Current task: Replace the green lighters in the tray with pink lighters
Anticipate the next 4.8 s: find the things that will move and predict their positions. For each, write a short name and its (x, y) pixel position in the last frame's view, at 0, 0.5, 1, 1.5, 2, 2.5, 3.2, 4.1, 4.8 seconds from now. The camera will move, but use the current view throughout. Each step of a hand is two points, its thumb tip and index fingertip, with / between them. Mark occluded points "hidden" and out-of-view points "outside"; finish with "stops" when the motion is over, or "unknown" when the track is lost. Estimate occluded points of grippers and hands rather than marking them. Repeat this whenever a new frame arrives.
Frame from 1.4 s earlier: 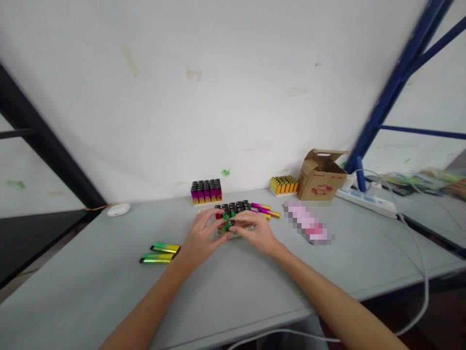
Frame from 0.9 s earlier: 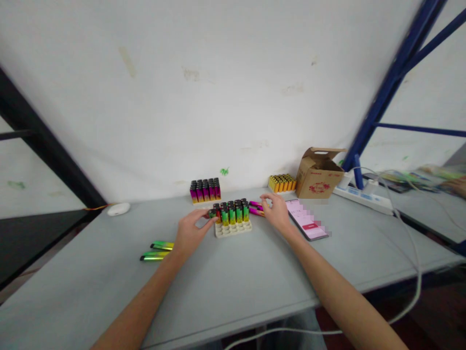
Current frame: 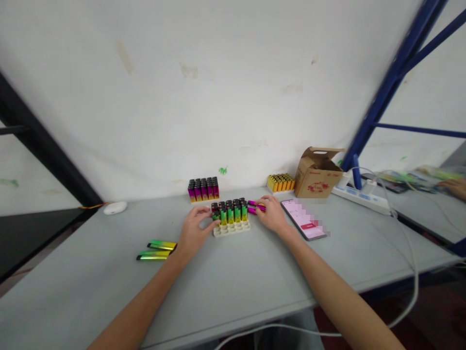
white tray of green lighters: (231, 221) (231, 221) (231, 221) (231, 221) (231, 221) (231, 221) (230, 232) (227, 237) (228, 232)
green-yellow lighter: (162, 245) (162, 245) (165, 247) (168, 248) (199, 230) (202, 231) hidden hidden hidden
green-yellow lighter: (153, 257) (153, 257) (156, 255) (159, 254) (191, 228) (187, 228) (182, 228) stops
left hand: (218, 218)/(215, 216) (214, 216)/(211, 204) (199, 225)/(198, 213) (174, 254)/(179, 244) (204, 223)/(204, 230) (212, 237)/(206, 211) (221, 255)/(218, 222) (213, 257)/(210, 222) (212, 248)/(213, 219)
right hand: (257, 207)/(254, 203) (254, 212)/(252, 206) (254, 212)/(255, 203) (253, 211)/(254, 206) (253, 211)/(254, 205) (252, 212)/(253, 204) (245, 247)/(239, 212) (246, 219)/(242, 220) (258, 195)/(258, 193)

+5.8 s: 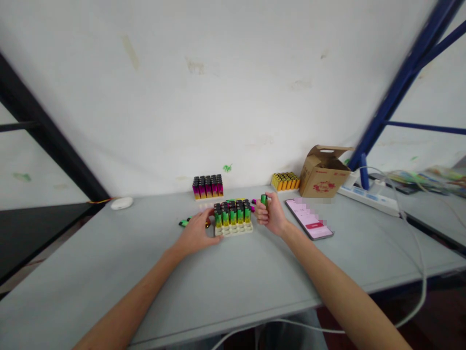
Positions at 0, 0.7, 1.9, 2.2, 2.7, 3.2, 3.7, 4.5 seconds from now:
green-yellow lighter: (264, 204) (260, 205) (247, 209) (246, 210) (247, 210) (246, 210) hidden hidden
green-yellow lighter: hidden hidden (203, 224) (203, 224) (205, 227) (201, 227) (206, 222) (227, 223)
green-yellow lighter: (186, 223) (186, 223) (191, 226) (191, 226) (194, 230) hidden hidden (169, 243)
left hand: (219, 237)/(216, 212) (220, 230)/(216, 209) (201, 228)/(201, 216) (202, 227)/(198, 212) (203, 231)/(204, 223) (205, 229)/(200, 227) (213, 226)/(207, 217) (225, 226)/(214, 199)
right hand: (263, 192)/(267, 206) (258, 199)/(261, 208) (249, 210)/(245, 204) (250, 212)/(245, 205) (252, 207)/(248, 204) (252, 208)/(246, 206) (241, 218)/(237, 212) (225, 238)/(232, 238)

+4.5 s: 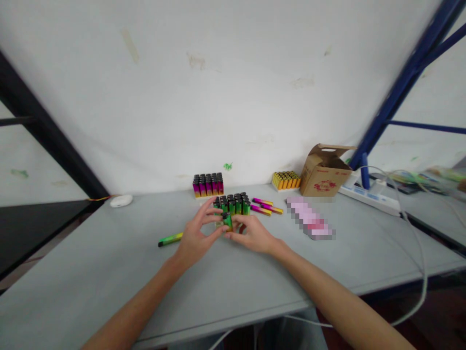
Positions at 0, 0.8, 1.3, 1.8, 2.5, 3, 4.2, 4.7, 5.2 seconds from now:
green-yellow lighter: (228, 222) (259, 207) (267, 203) (264, 206) (263, 206) (260, 208) (244, 210) (244, 212) (240, 211)
green-yellow lighter: (171, 239) (171, 239) (171, 239) (171, 239) (171, 239) (171, 239) (171, 239) (177, 237) (183, 235)
left hand: (226, 225)/(215, 197) (214, 221)/(216, 213) (213, 220)/(215, 221) (215, 224)/(217, 226) (216, 223)/(217, 226) (215, 223)/(218, 227) (212, 221)/(213, 225) (203, 220)/(203, 215) (189, 239)/(184, 236)
right hand: (226, 236)/(233, 236) (254, 204)/(253, 200) (267, 188)/(270, 211) (263, 192)/(267, 213) (261, 195)/(266, 212) (257, 197)/(262, 212) (244, 212)/(240, 207) (245, 213)/(240, 207) (251, 207)/(246, 195)

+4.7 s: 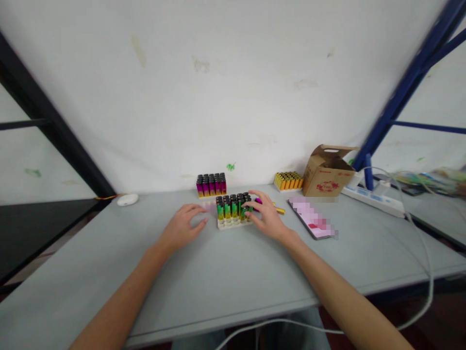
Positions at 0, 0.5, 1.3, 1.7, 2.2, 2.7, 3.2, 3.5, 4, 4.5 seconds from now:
green-yellow lighter: (180, 236) (187, 233) (204, 219) (207, 219) (202, 219) (212, 209) (251, 202) (269, 194) (267, 199) (267, 201)
pink-yellow lighter: hidden hidden (264, 194) (263, 193) (260, 203) hidden hidden hidden hidden hidden
left hand: (206, 219)/(206, 215) (193, 238)/(187, 234) (213, 221)/(208, 221) (210, 222)/(211, 221) (199, 224)/(206, 214) (215, 212)/(215, 217) (234, 226)/(238, 235) (212, 216)/(215, 210) (225, 225)/(214, 201) (225, 227)/(216, 207)
right hand: (248, 213)/(243, 207) (253, 207)/(248, 195) (262, 195)/(260, 196) (263, 194)/(262, 195) (258, 208)/(258, 204) (259, 201)/(254, 196) (261, 194)/(250, 198) (274, 183)/(266, 196) (270, 189)/(266, 201) (264, 196)/(267, 205)

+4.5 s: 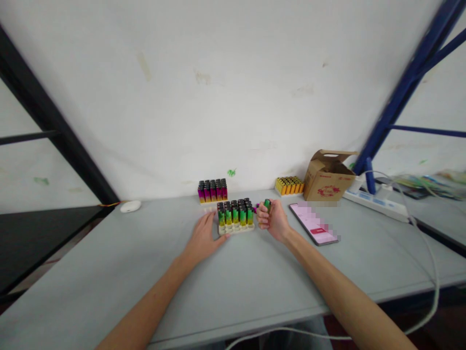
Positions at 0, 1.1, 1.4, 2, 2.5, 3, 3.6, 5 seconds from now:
white tray of green lighters: (236, 220) (236, 220) (236, 220) (236, 220) (236, 220) (236, 220) (236, 220) (221, 229)
green-yellow lighter: (267, 207) (258, 213) (259, 211) (240, 220) (235, 221) (233, 221) (219, 227) (219, 227)
pink-yellow lighter: hidden hidden hidden (266, 215) (266, 215) (266, 215) hidden (257, 212)
left hand: (226, 233)/(217, 213) (228, 233)/(221, 218) (227, 233)/(222, 219) (228, 233)/(222, 219) (228, 233)/(222, 219) (227, 233)/(221, 220) (227, 233)/(220, 217) (208, 245)/(209, 217)
right hand: (265, 202)/(267, 211) (264, 203)/(259, 212) (263, 200)/(260, 204) (240, 222)/(239, 218) (240, 218)/(238, 213) (238, 215)/(235, 211) (245, 211)/(243, 204) (253, 216)/(251, 205)

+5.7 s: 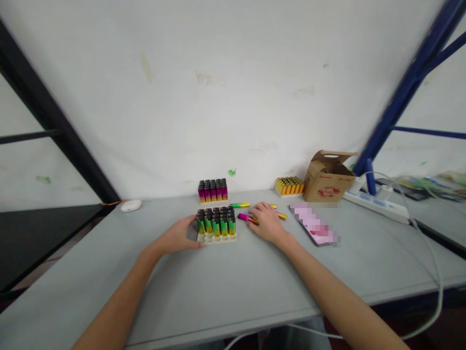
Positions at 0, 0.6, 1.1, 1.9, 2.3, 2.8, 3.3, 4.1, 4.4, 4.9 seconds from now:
white tray of green lighters: (217, 227) (221, 225) (228, 221) (234, 216) stops
green-yellow lighter: (240, 205) (240, 204) (263, 201) (263, 205) (265, 209) (263, 211) (259, 212) (247, 213) (228, 215) (227, 215)
left hand: (203, 244)/(205, 218) (210, 241)/(209, 217) (217, 237)/(213, 213) (223, 228)/(220, 212) (224, 228)/(219, 215) stops
right hand: (248, 220)/(248, 216) (241, 207)/(237, 206) (262, 199)/(260, 195) (264, 195)/(260, 208) (265, 199)/(268, 214) (260, 204)/(263, 214) (257, 205)/(258, 217) (244, 211)/(243, 211) (230, 217)/(225, 211) (234, 213)/(226, 207)

